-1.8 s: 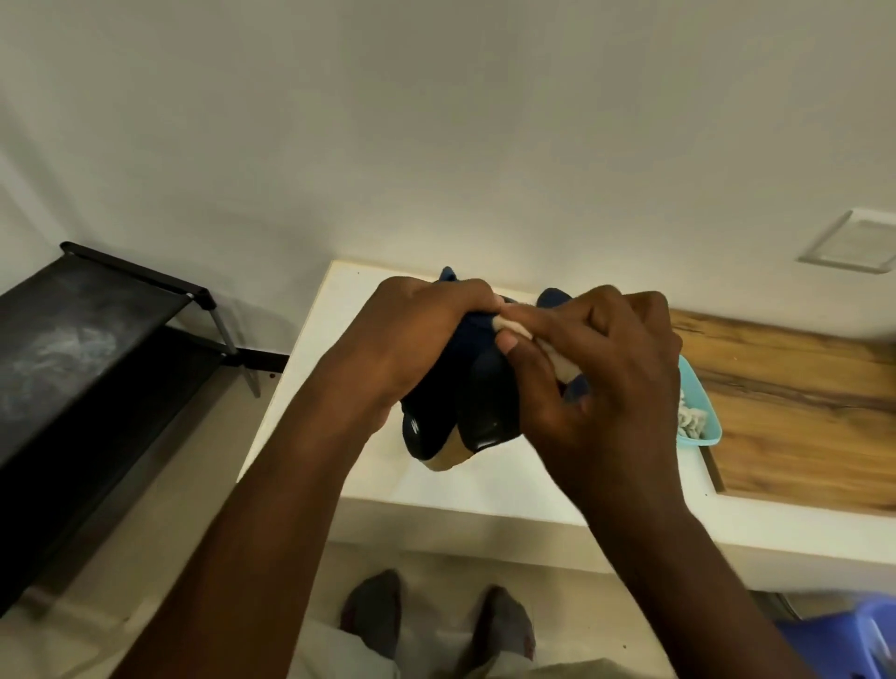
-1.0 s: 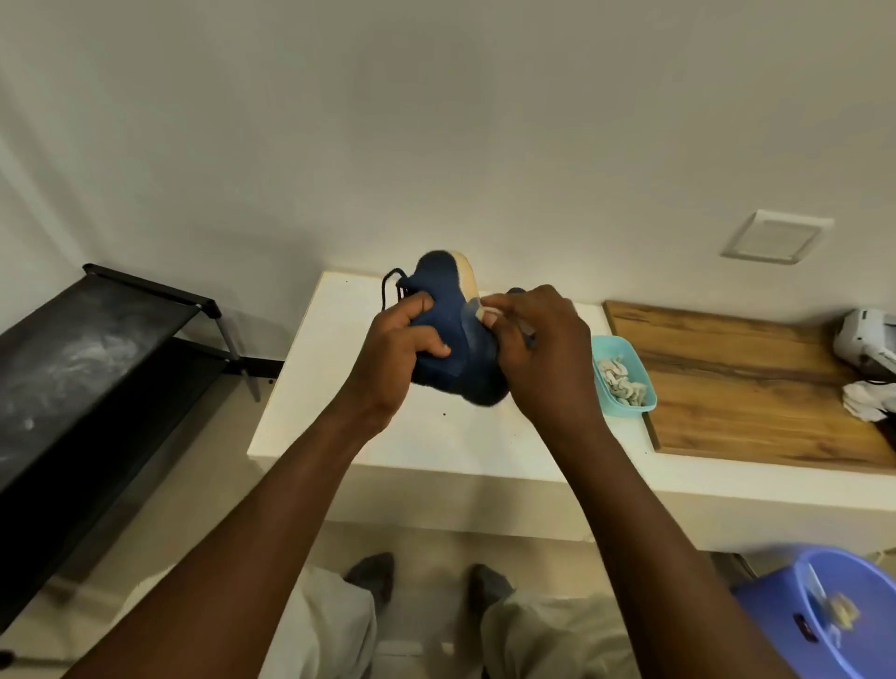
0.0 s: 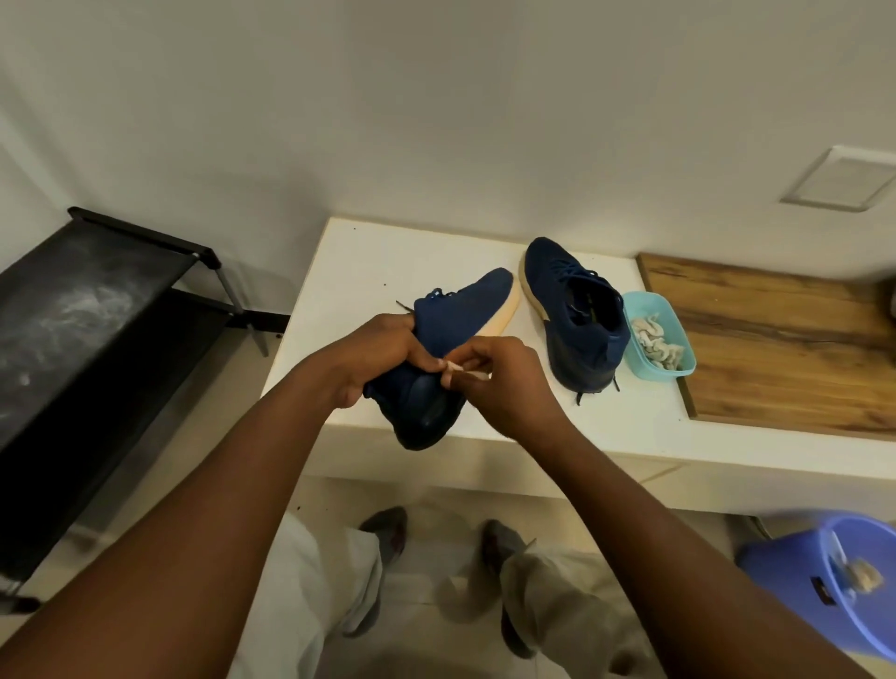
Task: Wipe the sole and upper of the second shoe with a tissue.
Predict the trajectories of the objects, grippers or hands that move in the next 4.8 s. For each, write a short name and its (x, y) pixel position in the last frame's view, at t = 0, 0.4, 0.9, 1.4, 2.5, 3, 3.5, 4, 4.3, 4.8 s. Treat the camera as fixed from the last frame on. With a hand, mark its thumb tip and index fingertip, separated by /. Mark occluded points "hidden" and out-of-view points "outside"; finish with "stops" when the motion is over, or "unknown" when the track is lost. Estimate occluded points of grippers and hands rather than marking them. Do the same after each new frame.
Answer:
navy blue sneaker with tan sole: (441, 353) (434, 350) (430, 353) (428, 343) (443, 331) stops
crumpled stained white tissue: (463, 370) (453, 371) (433, 388) (459, 325) (468, 328) (479, 311) (462, 338) (447, 348) (443, 351) (438, 367)
left hand: (444, 372)/(444, 346) (442, 362)/(446, 346) (430, 377)/(430, 356) (440, 321)/(412, 327) (449, 318)/(423, 306) (453, 315)/(433, 306) (448, 310)/(431, 310) (422, 289)/(429, 323) (413, 287)/(427, 322) (409, 290)/(427, 316)
right hand: (446, 374)/(444, 371) (443, 374)/(435, 370) (429, 395)/(419, 380) (450, 317)/(451, 311) (460, 320)/(455, 321) (472, 305)/(469, 307) (449, 334)/(446, 335) (440, 341)/(435, 342) (433, 353)/(428, 349) (423, 371)/(421, 370)

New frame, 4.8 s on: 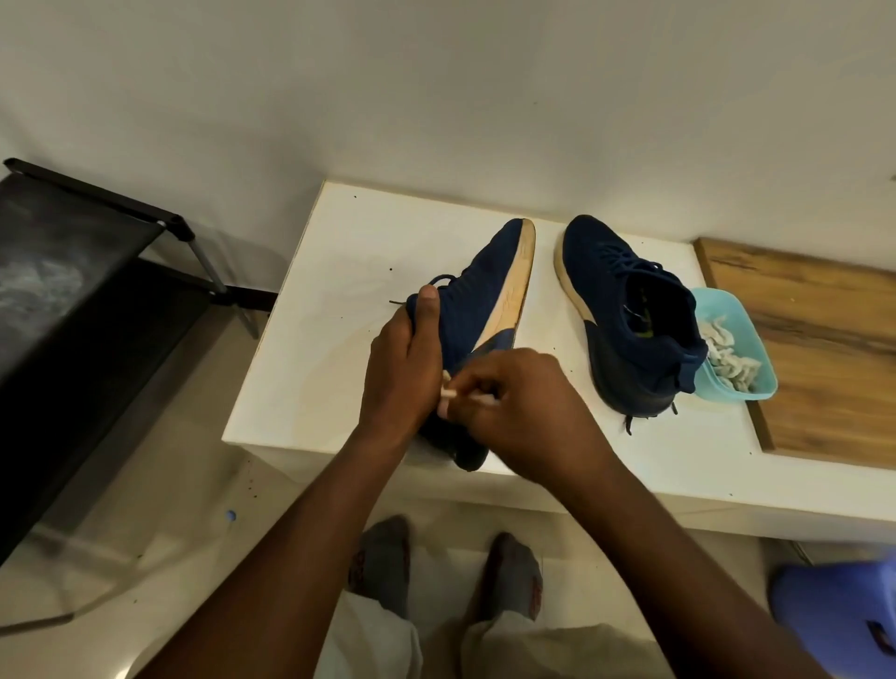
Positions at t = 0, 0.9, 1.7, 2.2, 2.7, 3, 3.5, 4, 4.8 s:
navy blue sneaker with tan sole: (469, 339) (479, 330) (497, 333) (495, 346) (490, 343) (471, 343) (460, 355) (470, 373) (467, 372)
crumpled stained white tissue: (462, 393) (460, 351) (567, 301) (556, 336) (553, 327) (509, 329) (507, 313) (553, 308) (575, 294)
left hand: (425, 285)/(446, 318) (450, 289)/(473, 318) (530, 365)/(510, 379) (512, 324)/(490, 375) (483, 367)/(509, 349) (453, 369)/(471, 357) (472, 324)/(475, 323) (472, 293)/(457, 279) (457, 360)/(439, 344)
right hand: (441, 399)/(438, 397) (474, 353)/(455, 340) (564, 299)/(557, 293) (551, 341)/(547, 346) (561, 329)/(550, 333) (508, 332)/(492, 332) (510, 321)/(501, 323) (550, 299)/(549, 306) (577, 281)/(573, 277)

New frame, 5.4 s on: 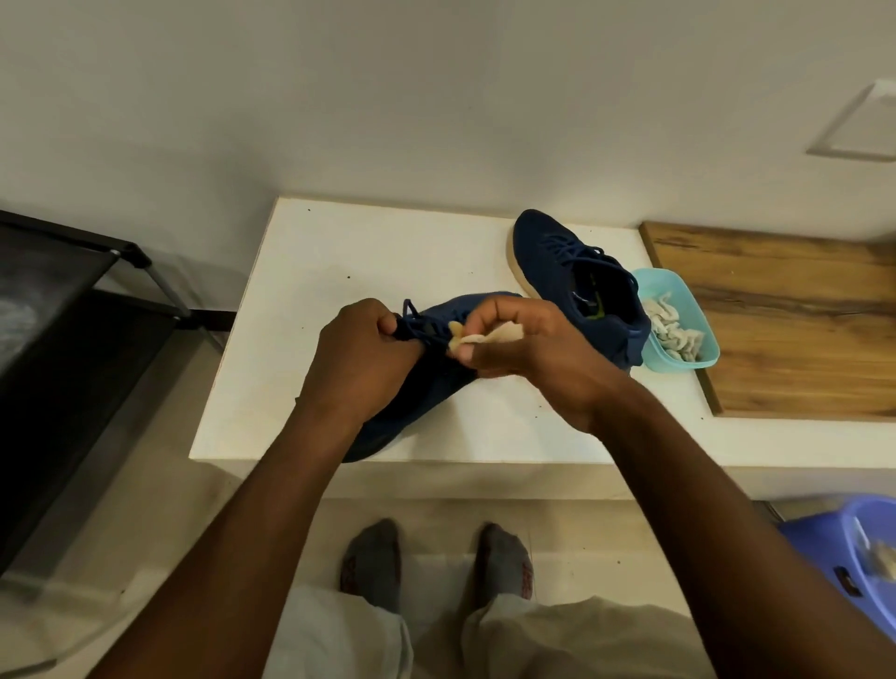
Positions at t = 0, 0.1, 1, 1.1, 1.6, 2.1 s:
navy blue sneaker with tan sole: (423, 370) (420, 373) (441, 366) (429, 365) (422, 357) (422, 308)
crumpled stained white tissue: (482, 336) (495, 345) (479, 284) (470, 283) (489, 311) (476, 275)
left hand: (415, 337)/(388, 339) (417, 345)/(399, 343) (392, 296)/(433, 331) (389, 292)/(420, 320) (416, 301)/(451, 312) (431, 297)/(455, 285)
right hand: (459, 356)/(467, 351) (474, 366)/(478, 356) (458, 284)/(466, 278) (470, 286)/(462, 266) (510, 321)/(484, 294) (492, 276)/(471, 256)

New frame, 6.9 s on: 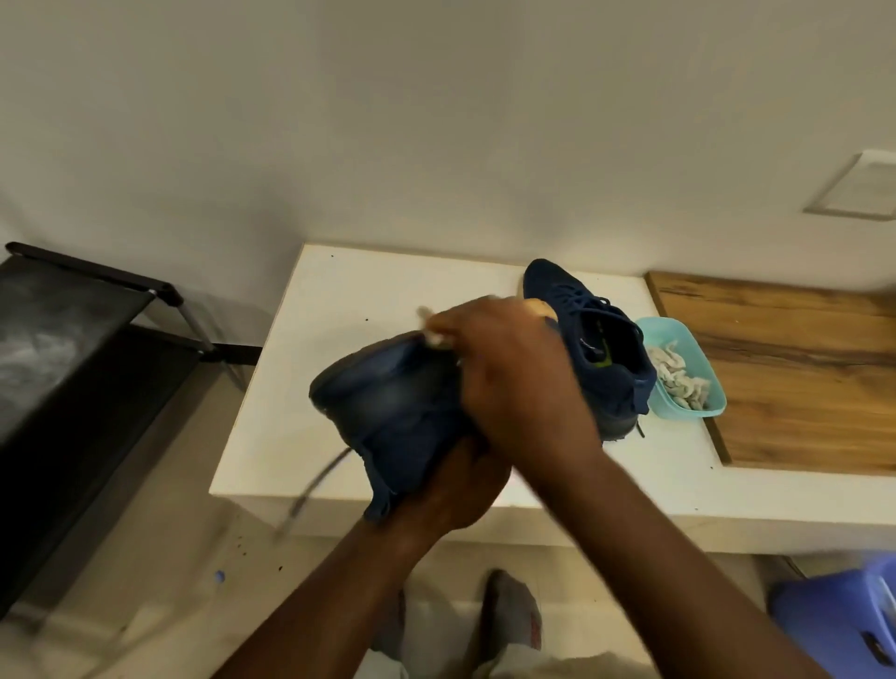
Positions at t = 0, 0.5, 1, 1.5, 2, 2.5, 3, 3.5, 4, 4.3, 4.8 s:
navy blue sneaker with tan sole: hidden hidden (423, 388) (432, 369) (441, 373) (446, 362) (437, 351) (431, 358) (412, 367) (409, 360) (437, 361)
crumpled stained white tissue: (435, 330) (457, 334) (501, 312) (589, 315) (530, 295) (556, 280) (586, 313) (445, 315) (466, 310) (402, 364) (418, 339)
right hand: (471, 360)/(438, 341) (480, 348)/(447, 330) (521, 329)/(498, 306) (588, 300)/(579, 295) (557, 308)/(528, 282) (578, 303)/(561, 275) (593, 311)/(590, 290) (470, 345)/(447, 319) (490, 344)/(464, 320) (444, 380)/(404, 358) (449, 363)/(424, 344)

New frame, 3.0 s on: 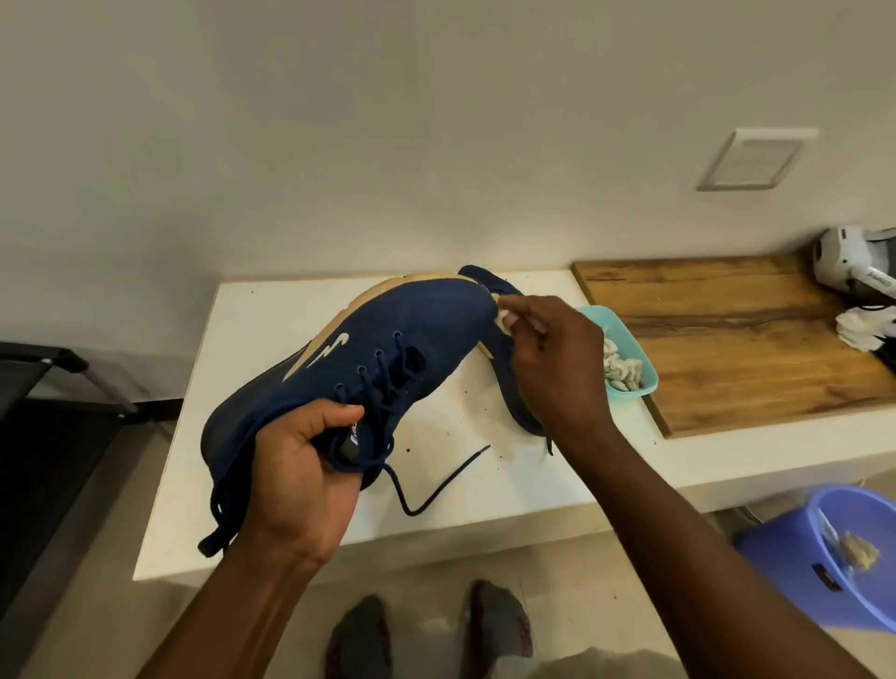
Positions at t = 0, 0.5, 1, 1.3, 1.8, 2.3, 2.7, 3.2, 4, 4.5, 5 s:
navy blue sneaker with tan sole: (353, 385) (351, 392) (335, 404) (332, 397) (362, 392) (362, 383) (342, 384) (334, 392) (353, 397) (346, 400) (339, 398)
crumpled stained white tissue: (508, 318) (361, 344) (387, 334) (316, 407) (336, 374) (366, 370) (316, 435) (366, 444) (401, 424) (419, 402) (381, 434)
left hand: (366, 414)/(386, 369) (370, 414)/(394, 375) (391, 422)/(406, 391) (391, 416)/(404, 407) (381, 419)/(400, 382) (324, 391)/(364, 354) (309, 387)/(350, 361) (302, 387)/(344, 354) (318, 378)/(370, 352) (322, 381)/(365, 353) (295, 374)/(355, 351)
right hand: (515, 315)/(509, 294) (392, 371)/(364, 348) (416, 365)/(387, 344) (363, 415)/(318, 399) (373, 393)/(343, 378) (379, 365)/(367, 374) (331, 436)/(304, 427) (359, 442)/(334, 411) (385, 415)/(389, 438) (402, 399)/(399, 391) (352, 445)/(362, 452)

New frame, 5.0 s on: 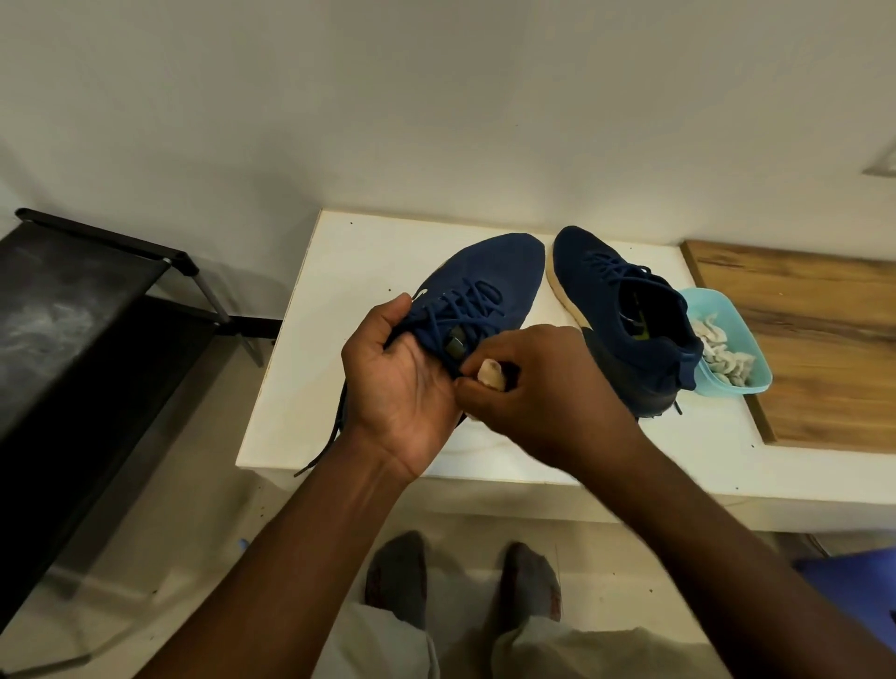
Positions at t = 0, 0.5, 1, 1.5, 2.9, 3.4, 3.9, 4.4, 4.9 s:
navy blue sneaker with tan sole: (448, 333) (455, 330) (447, 323) (454, 329) (444, 339) (436, 341) (417, 363) (430, 368) (437, 364)
crumpled stained white tissue: (491, 375) (518, 355) (448, 341) (478, 332) (507, 336) (440, 342) (465, 401) (484, 383) (517, 362)
left hand: (412, 301)/(468, 290) (447, 314)/(469, 291) (440, 345)/(464, 299) (448, 346)/(474, 290) (440, 305)/(447, 302) (390, 299)/(424, 309) (366, 316)/(402, 319) (406, 317)/(425, 310) (486, 300)/(468, 289)
right hand: (462, 380)/(470, 389) (499, 343)/(501, 341) (458, 350)/(429, 335) (479, 339)/(460, 338) (501, 336)/(497, 323) (455, 349)/(444, 337) (445, 401)/(431, 385) (461, 383)/(454, 380) (514, 368)/(510, 346)

